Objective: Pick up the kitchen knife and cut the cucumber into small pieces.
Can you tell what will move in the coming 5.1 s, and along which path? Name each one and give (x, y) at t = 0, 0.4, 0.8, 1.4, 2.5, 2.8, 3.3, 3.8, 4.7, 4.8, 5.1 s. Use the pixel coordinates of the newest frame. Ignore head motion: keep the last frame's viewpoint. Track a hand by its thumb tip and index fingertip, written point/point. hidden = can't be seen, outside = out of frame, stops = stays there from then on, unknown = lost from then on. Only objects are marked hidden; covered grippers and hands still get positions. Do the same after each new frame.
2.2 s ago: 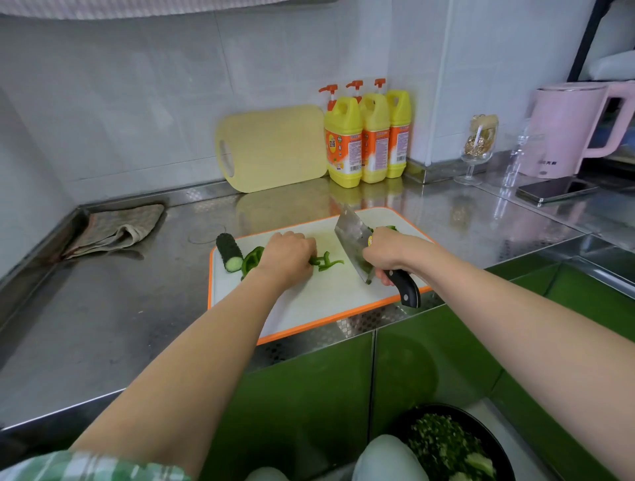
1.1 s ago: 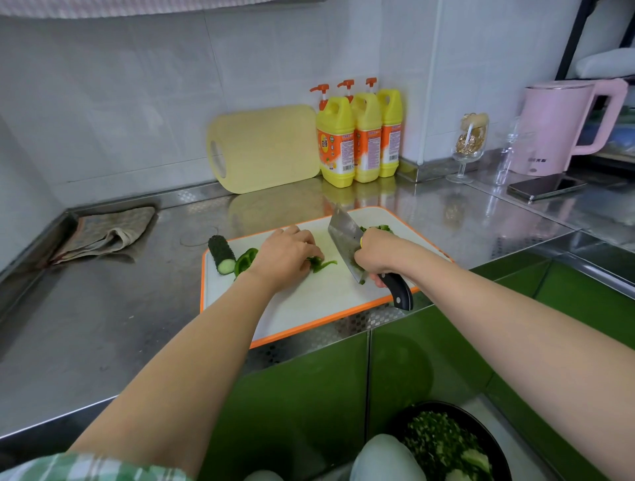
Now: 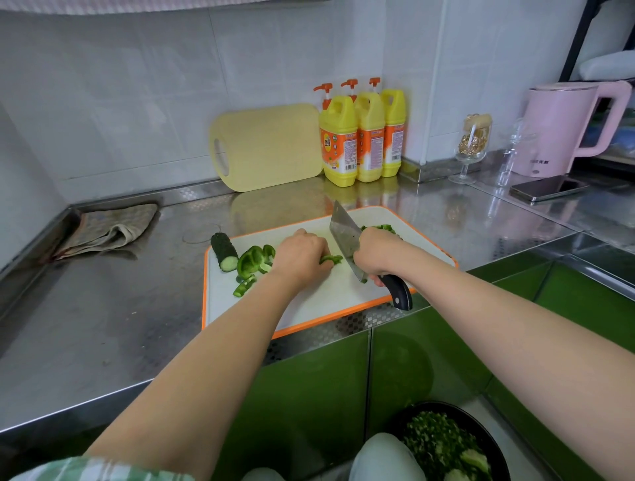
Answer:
cleaver with black handle: (352, 245) (351, 245) (353, 249) (336, 257) (334, 244) (327, 256) (324, 253) (327, 247) (321, 255) (322, 256) (324, 245)
bunch of green pepper strips: (329, 259) (320, 264) (320, 266) (320, 267) (318, 267) (319, 268) (317, 269) stops
left hand: (330, 255)/(324, 253) (324, 264)/(317, 257) (316, 266)/(315, 260) (314, 266)/(315, 265) (314, 267)/(314, 267) (315, 267)/(312, 269) (310, 266)/(313, 267) (311, 265)/(311, 266) (308, 266)/(309, 270) stops
right hand: (369, 263)/(369, 270) (368, 267)/(368, 274) (373, 260)/(372, 271) (359, 272)/(359, 279) (351, 248)/(351, 258) (350, 272)/(349, 281) (347, 265)/(347, 274) (349, 255)/(347, 263) (338, 262)/(340, 271) (341, 268)/(341, 275) (342, 253)/(343, 264)

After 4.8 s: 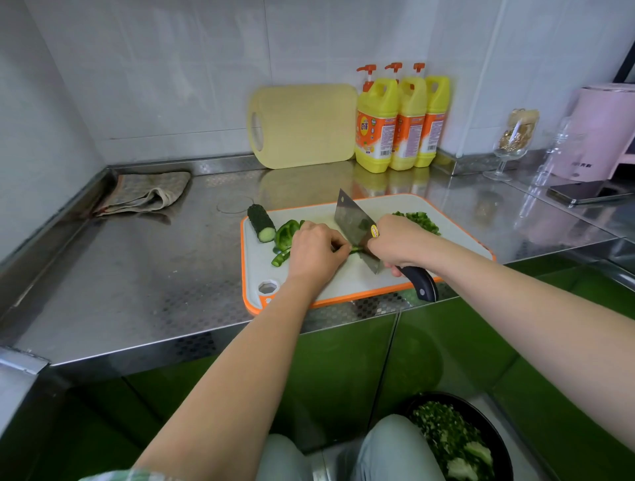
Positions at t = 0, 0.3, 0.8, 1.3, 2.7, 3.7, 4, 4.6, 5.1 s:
cleaver with black handle: (363, 234) (367, 223) (357, 232) (359, 232) (355, 235) (353, 234) (357, 235) (358, 227) (350, 242)
right hand: (381, 248)/(382, 255) (383, 233)/(385, 243) (374, 246)/(377, 257) (379, 247)/(381, 258) (379, 253)/(379, 264) (372, 249)/(372, 258) (377, 251)/(376, 264) (374, 239)/(374, 255) (366, 257)/(365, 265)

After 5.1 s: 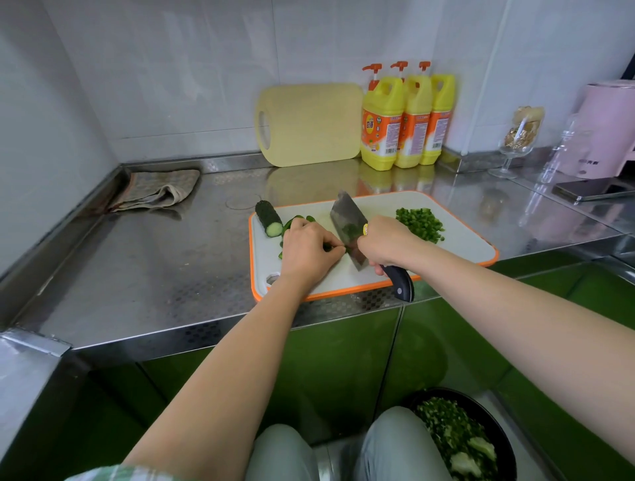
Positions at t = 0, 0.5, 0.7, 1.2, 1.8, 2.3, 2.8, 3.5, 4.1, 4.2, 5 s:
cleaver with black handle: (355, 236) (356, 235) (356, 237) (356, 230) (359, 226) (351, 235) (356, 232) (376, 229) (390, 209) (379, 206) (355, 235)
left hand: (342, 244)/(342, 245) (338, 246)/(335, 248) (336, 244)/(336, 247) (333, 244)/(332, 248) (333, 243)/(332, 246) (334, 243)/(333, 245) (325, 236)/(327, 235) (329, 243)/(331, 244) (345, 210)/(348, 216) (361, 200)/(367, 223) (341, 216)/(350, 225)
right hand: (370, 251)/(369, 259) (375, 250)/(374, 264) (374, 250)/(372, 264) (376, 248)/(373, 258) (375, 238)/(374, 249) (369, 247)/(369, 260) (371, 245)/(370, 262) (392, 237)/(394, 250) (390, 221)/(402, 229) (383, 218)/(395, 214) (365, 219)/(356, 202)

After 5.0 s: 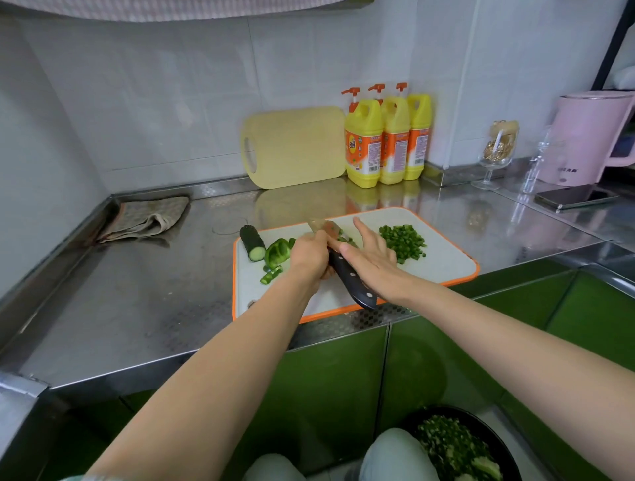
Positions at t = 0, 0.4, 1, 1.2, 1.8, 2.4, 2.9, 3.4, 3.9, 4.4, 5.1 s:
cleaver with black handle: (335, 256) (319, 258) (315, 259) (314, 265) (304, 270) (303, 246) (374, 233) (368, 236) (370, 239) (369, 236) (343, 255)
few thin green pepper strips: (346, 240) (346, 240) (346, 240) (346, 240) (346, 240) (346, 240) (346, 240) (357, 253) (360, 255) (337, 229) (297, 235)
left hand: (321, 238)/(329, 247) (304, 241)/(313, 252) (301, 238)/(303, 253) (302, 240)/(301, 256) (290, 246)/(284, 263) (287, 232)/(290, 248) (325, 246)/(335, 248) (338, 250)/(348, 244) (340, 251)/(344, 248) (314, 234)/(315, 239) (287, 235)/(289, 241)
right hand: (341, 241)/(335, 224) (329, 244)/(311, 231) (343, 238)/(357, 231) (325, 233)/(326, 226) (320, 239)/(340, 230) (305, 248)/(312, 241) (384, 235)/(381, 251) (383, 255)/(379, 266) (384, 252)/(380, 264) (383, 251)/(380, 263) (354, 256)/(353, 270)

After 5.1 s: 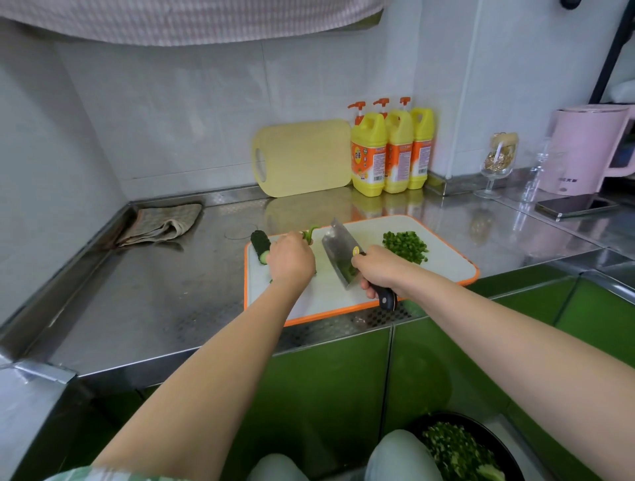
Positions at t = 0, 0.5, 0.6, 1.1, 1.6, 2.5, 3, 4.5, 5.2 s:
cleaver with black handle: (348, 258) (385, 247) (383, 248) (378, 245) (378, 246) (370, 242) (362, 245) (355, 252) (353, 247)
few thin green pepper strips: (308, 235) (352, 257) (352, 262) (358, 261) (351, 262) (345, 263) (344, 263) (341, 264) (339, 266)
left hand: (296, 239)/(298, 245) (338, 254)/(341, 254) (334, 255)/(341, 255) (351, 254)/(352, 249) (346, 261)/(343, 254) (341, 259)/(344, 257) (338, 260)/(343, 257) (336, 262)/(335, 265) (334, 260)/(336, 264)
right hand: (359, 259)/(358, 272) (396, 249)/(398, 263) (392, 252)/(395, 268) (386, 256)/(391, 274) (388, 254)/(393, 269) (381, 247)/(380, 250) (372, 252)/(373, 255) (369, 258)/(368, 264) (364, 253)/(365, 253)

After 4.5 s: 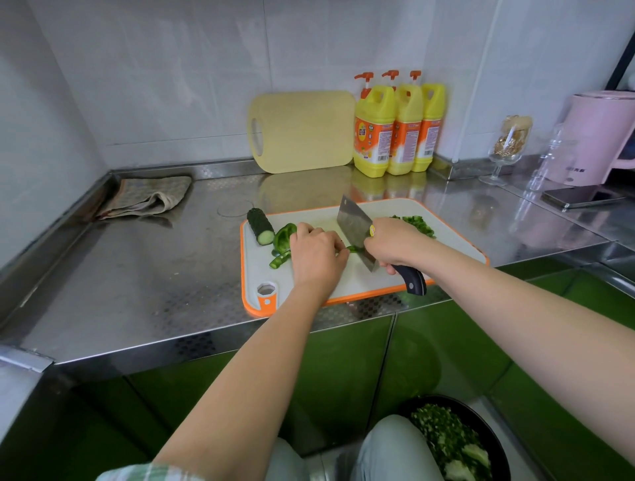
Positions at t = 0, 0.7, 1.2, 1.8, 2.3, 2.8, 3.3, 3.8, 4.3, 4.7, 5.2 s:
cleaver with black handle: (362, 236) (360, 231) (356, 236) (357, 240) (365, 236) (367, 240) (371, 243) (358, 235) (354, 241) (352, 242) (344, 242)
green pepper chunk: hidden hidden hidden hidden hidden (310, 249) (335, 248) stops
left hand: (340, 246)/(339, 249) (338, 244)/(339, 247) (340, 243)/(339, 245) (324, 235)/(326, 240) (325, 243)/(322, 232) (314, 252)/(305, 239) (342, 249)/(336, 240) (338, 251)/(328, 242) (337, 251)/(327, 245) (338, 249)/(332, 245) (336, 253)/(335, 253)
right hand: (378, 243)/(376, 249) (372, 237)/(372, 237) (371, 246)/(369, 252) (371, 247)/(371, 260) (382, 240)/(380, 244) (385, 247)/(384, 254) (384, 249)/(378, 256) (374, 241)/(373, 248) (369, 242)/(372, 250) (369, 245)/(370, 256) (360, 258)/(360, 268)

